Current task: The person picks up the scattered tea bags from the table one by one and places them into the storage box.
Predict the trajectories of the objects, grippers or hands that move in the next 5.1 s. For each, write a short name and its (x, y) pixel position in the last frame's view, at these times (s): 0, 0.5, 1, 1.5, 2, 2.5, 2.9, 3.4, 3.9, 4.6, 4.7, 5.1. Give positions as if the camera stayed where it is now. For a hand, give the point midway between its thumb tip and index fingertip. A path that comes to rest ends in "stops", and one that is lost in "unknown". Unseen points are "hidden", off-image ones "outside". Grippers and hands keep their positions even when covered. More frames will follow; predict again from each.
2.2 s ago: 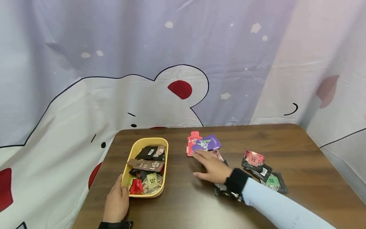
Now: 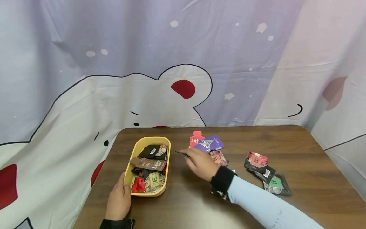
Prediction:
black tea bag with barcode: (182, 153) (148, 150) (148, 156) (153, 153) (153, 153) (153, 153) (153, 153) (153, 153) (153, 153) hidden hidden hidden
black tea bag with white label: (228, 177) (228, 177) (228, 177) (228, 177) (228, 177) (228, 177) (228, 182) (227, 177) (194, 164) (146, 153) (146, 153) (150, 155)
right hand: (183, 155) (150, 151) (142, 154) (152, 156) (199, 167) (225, 186) (225, 185) (227, 178) (194, 165) (147, 152) (146, 152) (142, 155)

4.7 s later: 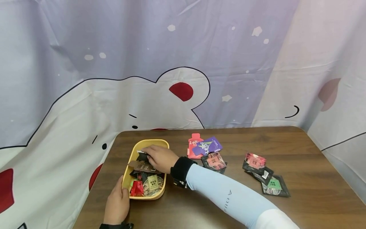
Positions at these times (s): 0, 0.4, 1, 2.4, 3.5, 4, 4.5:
black tea bag with white label: (145, 156) (148, 157) (155, 150) stops
black tea bag with red label: (254, 162) (254, 162) (254, 162) (250, 164) (181, 150) (143, 157) (147, 158)
right hand: (144, 155) (140, 158) (167, 155) (248, 164) (180, 151) (142, 158) (140, 163)

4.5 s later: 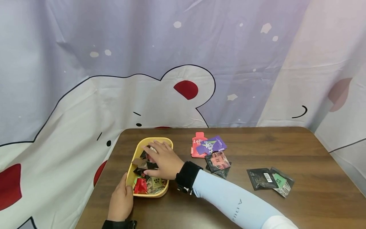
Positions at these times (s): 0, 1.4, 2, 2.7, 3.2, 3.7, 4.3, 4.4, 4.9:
black tea bag with barcode: (262, 179) (259, 180) (257, 179) (224, 167) (174, 155) (149, 156) (144, 157) (147, 160) (149, 157)
right hand: (144, 161) (253, 185) (258, 182) (226, 168) (177, 156) (149, 158) (144, 159) (142, 160) (146, 159)

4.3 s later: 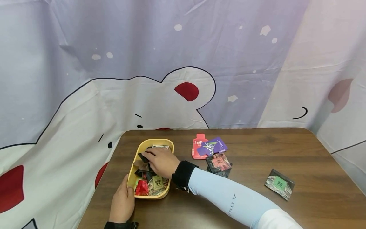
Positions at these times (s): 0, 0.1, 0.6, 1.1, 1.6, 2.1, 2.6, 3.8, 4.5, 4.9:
black tea bag with barcode: (145, 158) (148, 161) (151, 158) (158, 156) stops
black tea bag with green label: (280, 184) (280, 184) (280, 184) (280, 184) (280, 184) (280, 184) (280, 184) (276, 183) (276, 181) (276, 176)
right hand: (145, 160) (143, 162) (147, 161) (163, 157) (190, 158) (217, 161) (241, 170) (273, 188) (276, 186) (276, 179)

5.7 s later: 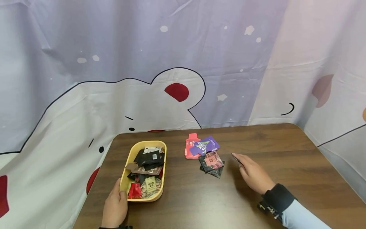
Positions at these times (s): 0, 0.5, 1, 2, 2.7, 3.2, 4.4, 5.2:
black tea bag with green label: (237, 160) (218, 160) (198, 161) (169, 165) (147, 172) (139, 182) (145, 186) (147, 186)
right hand: (239, 160) (218, 160) (198, 162) (167, 165) (144, 172) (135, 183) (142, 179) (174, 163)

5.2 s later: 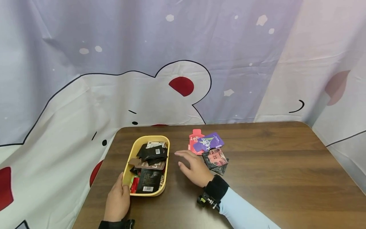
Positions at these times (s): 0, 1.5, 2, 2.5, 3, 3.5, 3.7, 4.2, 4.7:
black tea bag with pink label: (216, 158) (213, 159) (212, 159) (212, 159) (214, 156) (213, 152) (211, 150) (198, 153) (179, 155)
right hand: (177, 159) (212, 159) (213, 163) (213, 161) (216, 158) (216, 153) (213, 151) (199, 154) (181, 159)

